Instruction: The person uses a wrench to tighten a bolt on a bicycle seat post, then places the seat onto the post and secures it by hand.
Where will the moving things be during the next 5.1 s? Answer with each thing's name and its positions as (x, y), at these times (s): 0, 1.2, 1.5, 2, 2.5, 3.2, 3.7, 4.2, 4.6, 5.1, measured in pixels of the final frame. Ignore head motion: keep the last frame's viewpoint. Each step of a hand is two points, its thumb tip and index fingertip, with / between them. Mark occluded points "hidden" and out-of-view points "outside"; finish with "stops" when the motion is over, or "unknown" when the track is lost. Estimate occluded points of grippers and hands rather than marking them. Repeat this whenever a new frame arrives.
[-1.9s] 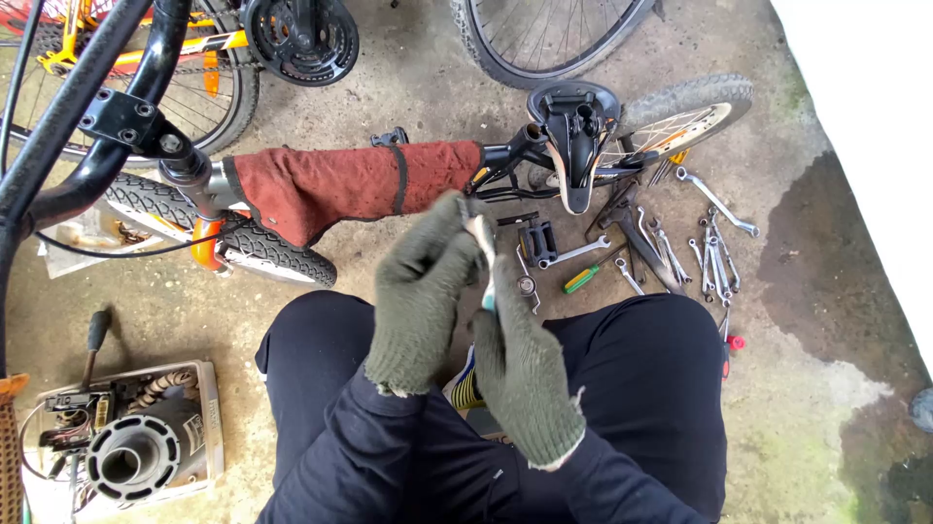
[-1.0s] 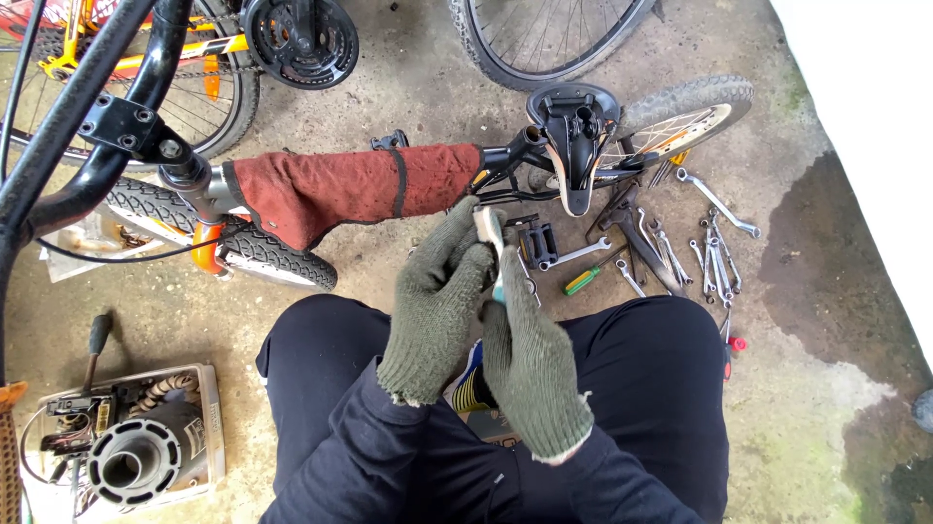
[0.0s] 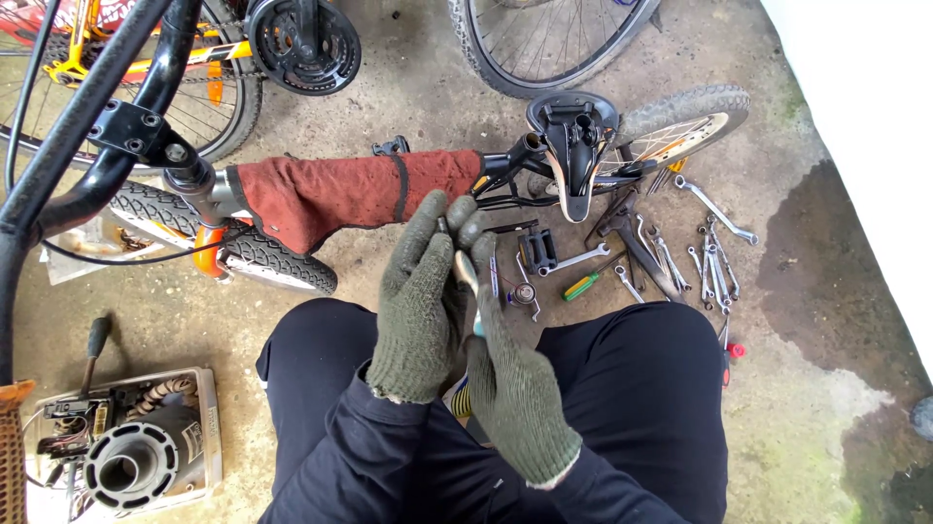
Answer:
white and teal toothbrush: (472, 285) (451, 271) (456, 289) (452, 282) (451, 279) (448, 281) (445, 270) (451, 278) (453, 282) (451, 298)
small metal axle: (443, 229) (436, 262) hidden hidden hidden hidden hidden hidden hidden hidden
left hand: (441, 246)/(441, 198) (414, 234)/(433, 199) (404, 225)/(420, 192) (420, 243)/(431, 200) (427, 236)/(432, 199) (418, 246)/(421, 201) (421, 235)/(433, 201) (424, 235)/(433, 199) (427, 240)/(436, 202) (401, 219)/(423, 195)
right hand: (473, 351)/(483, 288) (476, 357)/(467, 283) (472, 374)/(470, 310) (472, 362)/(467, 294) (471, 365)/(468, 300) (466, 360)/(463, 296) (469, 356)/(465, 284) (471, 365)/(466, 297) (474, 368)/(469, 301) (466, 376)/(461, 317)

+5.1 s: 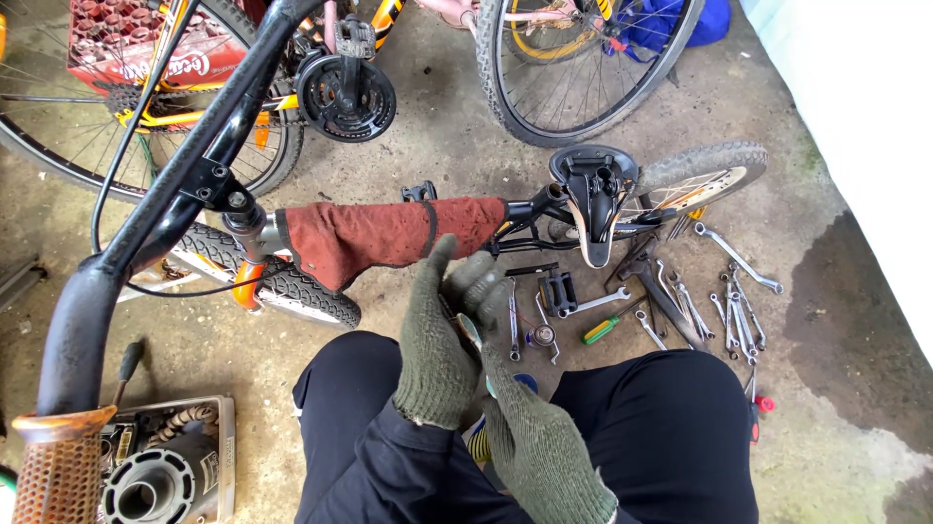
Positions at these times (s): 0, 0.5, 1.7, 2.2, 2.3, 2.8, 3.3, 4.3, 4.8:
white and teal toothbrush: (475, 339) (478, 327) hidden hidden hidden (477, 323) (477, 328) (495, 328) (570, 276)
small metal axle: hidden hidden hidden hidden hidden hidden hidden (476, 314) (561, 313)
left hand: (432, 264)/(451, 241) (447, 265)/(473, 244) (452, 264)/(487, 248) (404, 262)/(449, 233) (391, 263)/(436, 228) (454, 276)/(481, 249) (450, 267)/(474, 253) (432, 273)/(487, 240) (540, 318)/(551, 292)

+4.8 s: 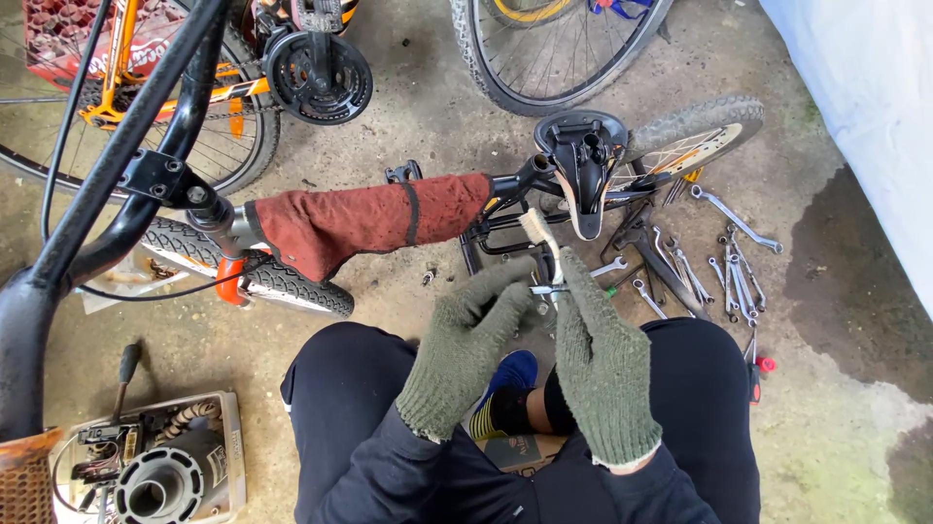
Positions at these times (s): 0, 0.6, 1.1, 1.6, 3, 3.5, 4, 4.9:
white and teal toothbrush: (553, 250) (539, 270) (573, 257) (559, 271) (564, 274) (548, 276) (560, 269) (560, 269)
small metal axle: (544, 290) (510, 262) (509, 258) (536, 261) (535, 255) (531, 257) (545, 256) (529, 255)
left hand: (521, 297)/(533, 268) (503, 283)/(523, 292) (503, 275)/(515, 294) (529, 284)/(531, 277) (531, 270)/(533, 281) (534, 269)/(533, 271) (538, 267)/(527, 252) (531, 270)/(514, 257)
right hand: (561, 311)/(570, 256) (552, 313)/(561, 279) (568, 302)/(582, 270) (593, 309)/(570, 285) (564, 297)/(575, 275) (563, 302)/(568, 278) (572, 298)/(581, 276) (551, 315)/(570, 283)

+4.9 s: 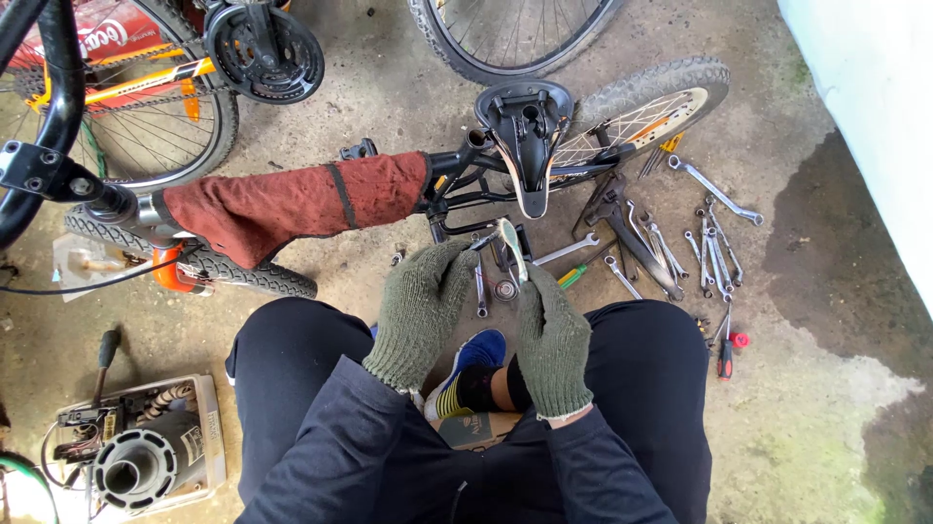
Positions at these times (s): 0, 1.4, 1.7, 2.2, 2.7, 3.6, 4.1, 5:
white and teal toothbrush: (518, 256) (511, 263) (509, 263) (514, 261) (497, 269) (497, 272) (534, 244) (560, 252)
left hand: (482, 259)/(467, 246) (475, 257)/(485, 259) (476, 260)/(482, 256) (471, 258)/(484, 261) (473, 271)/(473, 262) (459, 283)/(468, 263) (473, 260)/(475, 292) (480, 270)/(482, 274)
right hand: (508, 305)/(528, 271) (516, 295)/(524, 275) (504, 296)/(525, 276) (514, 293)/(518, 271) (512, 297)/(524, 275) (508, 299)/(519, 274) (531, 278)/(542, 263) (551, 277)/(553, 262)

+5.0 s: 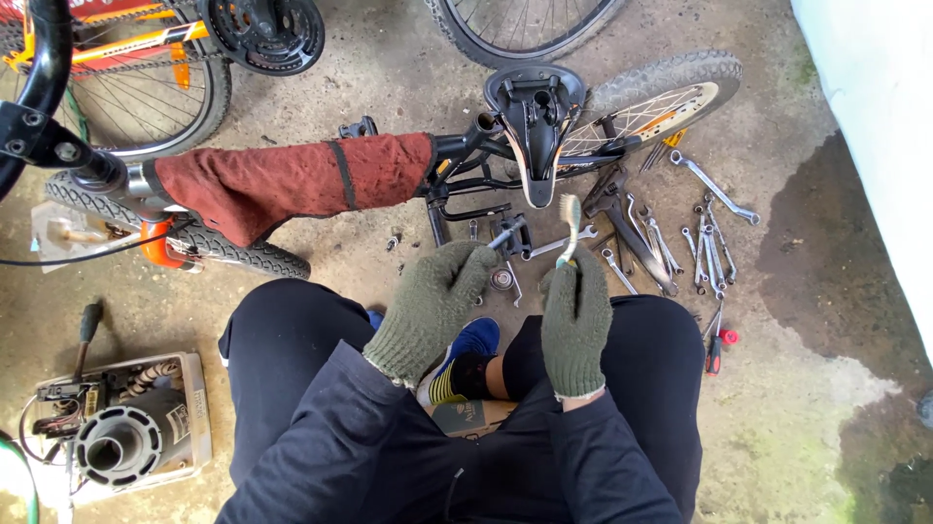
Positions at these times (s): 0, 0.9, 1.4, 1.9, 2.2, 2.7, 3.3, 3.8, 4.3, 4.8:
white and teal toothbrush: (570, 243) (580, 231) (567, 258) (521, 285) (519, 309) (516, 301) (538, 281) (511, 319) (518, 287) (502, 327)
small metal axle: (500, 239) (541, 289) (515, 272) (494, 245) (492, 255) (495, 259) (467, 246) (489, 264) (494, 266) (485, 270)
left hand: (491, 258)/(491, 262) (548, 348)/(542, 240) (535, 347)/(504, 210) (497, 304)/(473, 194) (499, 322)/(484, 200) (499, 332)/(476, 203) (481, 318)/(445, 185) (489, 343)/(477, 203) (488, 345)/(478, 207) (485, 352)/(475, 210)
right hand: (560, 269)/(562, 253) (515, 320)/(546, 271) (526, 312)/(550, 275) (515, 322)/(510, 314) (515, 335)/(509, 327) (508, 333)/(506, 322) (518, 319)/(513, 314) (503, 344)/(501, 334) (505, 329)/(501, 313) (490, 353)/(488, 344)

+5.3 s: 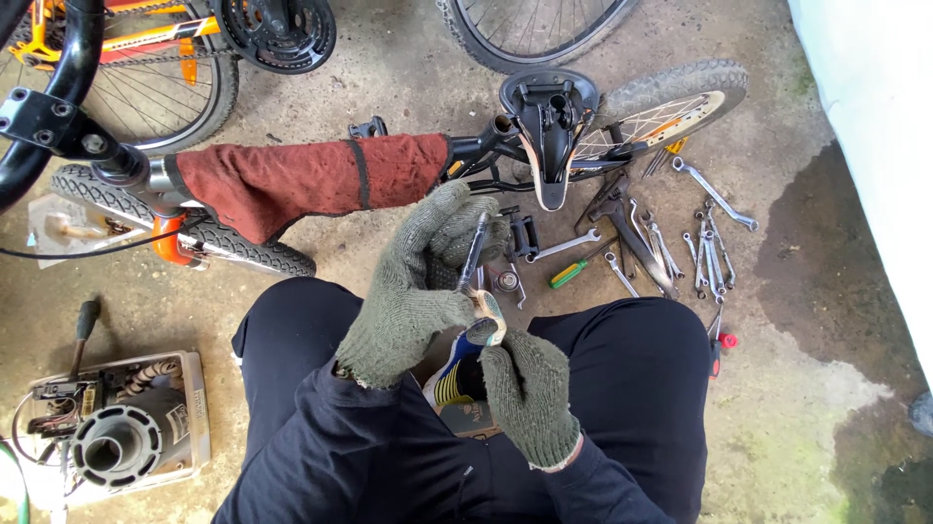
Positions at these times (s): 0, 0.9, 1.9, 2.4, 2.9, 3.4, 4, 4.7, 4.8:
white and teal toothbrush: (496, 325) (518, 286) (506, 296) (503, 299) (523, 260) (523, 259) (515, 291) stops
small metal axle: (474, 253) (498, 274) (494, 245) (492, 245) (511, 266) (513, 260) (488, 241) (497, 251) (505, 257)
left hand: (474, 327)/(463, 194) (492, 348)/(488, 206) (496, 315)/(488, 200) (490, 310)/(478, 197) (516, 326)/(501, 209) (519, 314)/(496, 205) (509, 299)/(471, 189) (514, 315)/(485, 203) (518, 318)/(495, 207)
right hand: (489, 353)/(490, 341) (501, 323)/(499, 316) (495, 325)/(499, 317) (491, 330)/(490, 323) (498, 307)/(506, 284) (502, 318)/(504, 293) (503, 326)/(491, 318) (498, 329)/(486, 326) (496, 329)/(488, 320)

